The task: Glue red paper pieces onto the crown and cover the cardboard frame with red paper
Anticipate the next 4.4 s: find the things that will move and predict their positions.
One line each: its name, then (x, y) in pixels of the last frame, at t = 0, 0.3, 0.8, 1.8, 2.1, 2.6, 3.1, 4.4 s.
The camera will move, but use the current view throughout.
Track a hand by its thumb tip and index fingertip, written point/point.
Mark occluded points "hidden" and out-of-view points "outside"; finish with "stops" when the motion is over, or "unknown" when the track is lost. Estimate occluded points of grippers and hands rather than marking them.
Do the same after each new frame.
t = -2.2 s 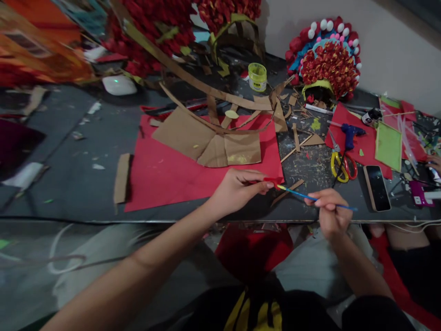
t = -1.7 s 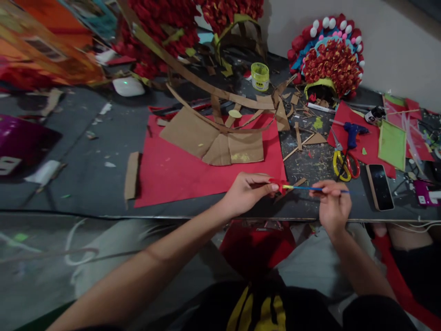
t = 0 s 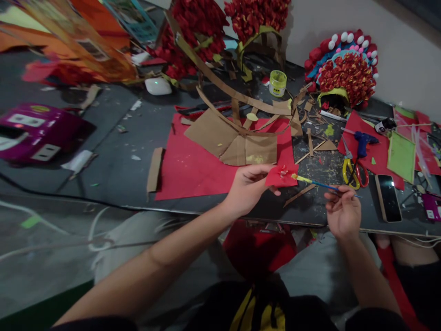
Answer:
blue paintbrush with yellow tip: (322, 185) (319, 188) (316, 189) (326, 192) (366, 181) (326, 186) (319, 189) (302, 182)
small red paper piece: (283, 175) (283, 182) (285, 189) (289, 183) (265, 152) (282, 173) (281, 183) (294, 187)
left hand: (286, 180)/(278, 180) (285, 186)/(278, 186) (289, 190)/(284, 186) (287, 183)/(286, 191) (268, 159)/(267, 166) (285, 179)/(276, 179) (289, 187)/(282, 188) (297, 190)/(298, 198)
right hand: (349, 192)/(337, 191) (344, 190)/(332, 191) (343, 191)/(331, 192) (342, 195)/(333, 196) (372, 185)/(364, 188) (348, 187)/(340, 187) (345, 190)/(336, 191) (303, 204)/(297, 188)

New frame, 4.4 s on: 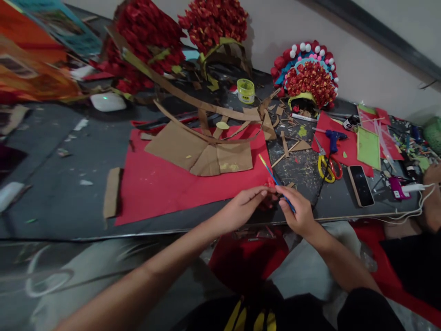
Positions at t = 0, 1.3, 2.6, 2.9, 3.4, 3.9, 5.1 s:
blue paintbrush with yellow tip: (277, 182) (289, 163) (267, 163) (267, 165) (273, 161) (281, 156) (285, 187)
small red paper piece: (271, 188) (268, 180) (297, 165) stops
small red paper piece: hidden hidden hidden hidden (280, 163) (269, 180) (246, 185)
left hand: (272, 190)/(275, 198) (259, 189)/(260, 189) (267, 203)/(264, 181) (273, 213)/(266, 181) (274, 215)/(265, 181) (264, 195)/(264, 182) (236, 192)/(240, 191)
right hand: (281, 202)/(273, 188) (274, 183)/(279, 180) (272, 185)/(270, 191) (275, 184)/(270, 189) (289, 160)/(290, 168) (272, 175)/(291, 182) (300, 186)/(292, 185)

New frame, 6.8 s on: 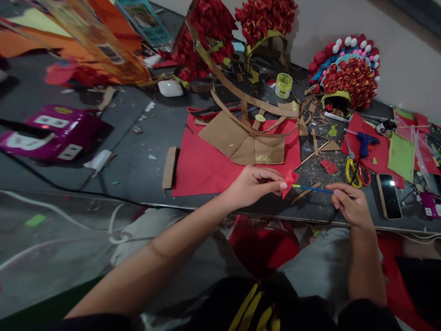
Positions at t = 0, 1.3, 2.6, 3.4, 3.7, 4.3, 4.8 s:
small red paper piece: (289, 181) (291, 183) (286, 176) (284, 171) (283, 172) (284, 181) (281, 175)
left hand: (292, 188)/(284, 190) (293, 183)/(284, 190) (285, 179)/(286, 179) (285, 173)/(278, 177) (284, 174)/(279, 174) (287, 182)/(281, 180) (284, 174)/(278, 178)
right hand: (332, 190)/(323, 188) (333, 187)/(325, 186) (335, 189)/(326, 186) (336, 195)/(329, 191) (336, 196)/(328, 193) (334, 196)/(328, 193) (329, 204)/(319, 199)

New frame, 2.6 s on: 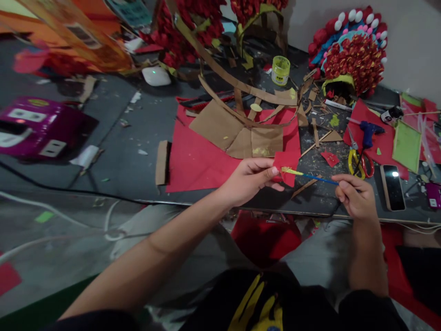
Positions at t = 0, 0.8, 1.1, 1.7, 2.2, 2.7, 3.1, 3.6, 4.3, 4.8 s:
blue paintbrush with yellow tip: (318, 178) (322, 182) (320, 180) (324, 184) (321, 184) (342, 161) (314, 162) stops
small red paper piece: (285, 168) (283, 163) (282, 165) (283, 174) (279, 168) (260, 141) (283, 171) (296, 177) (316, 142) (336, 119)
small bunch of red paper pieces: hidden hidden hidden hidden hidden hidden hidden (289, 182) (284, 176) (280, 177)
left hand: (283, 172)/(285, 172) (283, 166)/(276, 170) (282, 167)/(278, 167) (286, 175)/(280, 173) (283, 166)/(277, 171) (262, 141)/(251, 143) (292, 173)/(281, 170) (303, 181)/(293, 173) (290, 163)/(287, 168) (291, 165)/(287, 173)
right hand: (337, 182)/(328, 179) (338, 188)/(331, 184) (338, 189)/(330, 186) (337, 189)/(331, 186) (332, 198)/(321, 193) (352, 175)/(346, 170) (317, 177)/(319, 166) (303, 184)/(300, 183) (327, 145)/(325, 142) (340, 126)/(334, 123)

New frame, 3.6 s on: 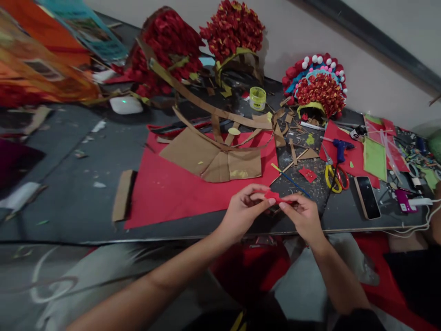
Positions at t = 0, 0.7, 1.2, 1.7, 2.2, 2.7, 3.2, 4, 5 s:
small red paper piece: (308, 174) (308, 174) (308, 174) (308, 174) (308, 174) (308, 174) (308, 174) (312, 138) (313, 141)
small red paper piece: (274, 197) (291, 161) (311, 137) stops
small bunch of red paper pieces: (265, 203) (261, 198) stops
left hand: (279, 201)/(270, 193) (265, 185)/(264, 189) (266, 186)/(265, 194) (268, 189)/(267, 197) (270, 190)/(268, 199) stops
right hand: (281, 203)/(279, 202) (302, 164)/(300, 161) (316, 143)/(310, 141) (315, 139)/(313, 137) (313, 141)/(312, 139) (321, 150)/(317, 149) (317, 175)/(316, 176) (322, 135)/(321, 134) (315, 140)/(310, 138)

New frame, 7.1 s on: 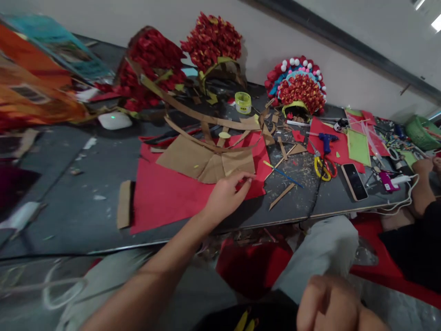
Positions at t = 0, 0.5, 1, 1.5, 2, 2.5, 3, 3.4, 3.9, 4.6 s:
blue paintbrush with yellow tip: (283, 175) (283, 175) (283, 175) (317, 154) (357, 118) (350, 120) (350, 121) (366, 117) (364, 119) (308, 147)
small bunch of red paper pieces: (255, 189) (257, 189) (256, 190) (255, 189) (255, 189) (255, 188) (256, 187) (256, 189) (256, 188) (229, 170)
left hand: (251, 181)/(255, 180) (252, 182)/(256, 181) (251, 182)/(256, 182) (250, 182)/(255, 181) (250, 183)/(253, 184) (250, 182)/(253, 184) (250, 183)/(253, 185) (250, 182)/(254, 184) (249, 180)/(255, 181) (231, 166)/(239, 164)

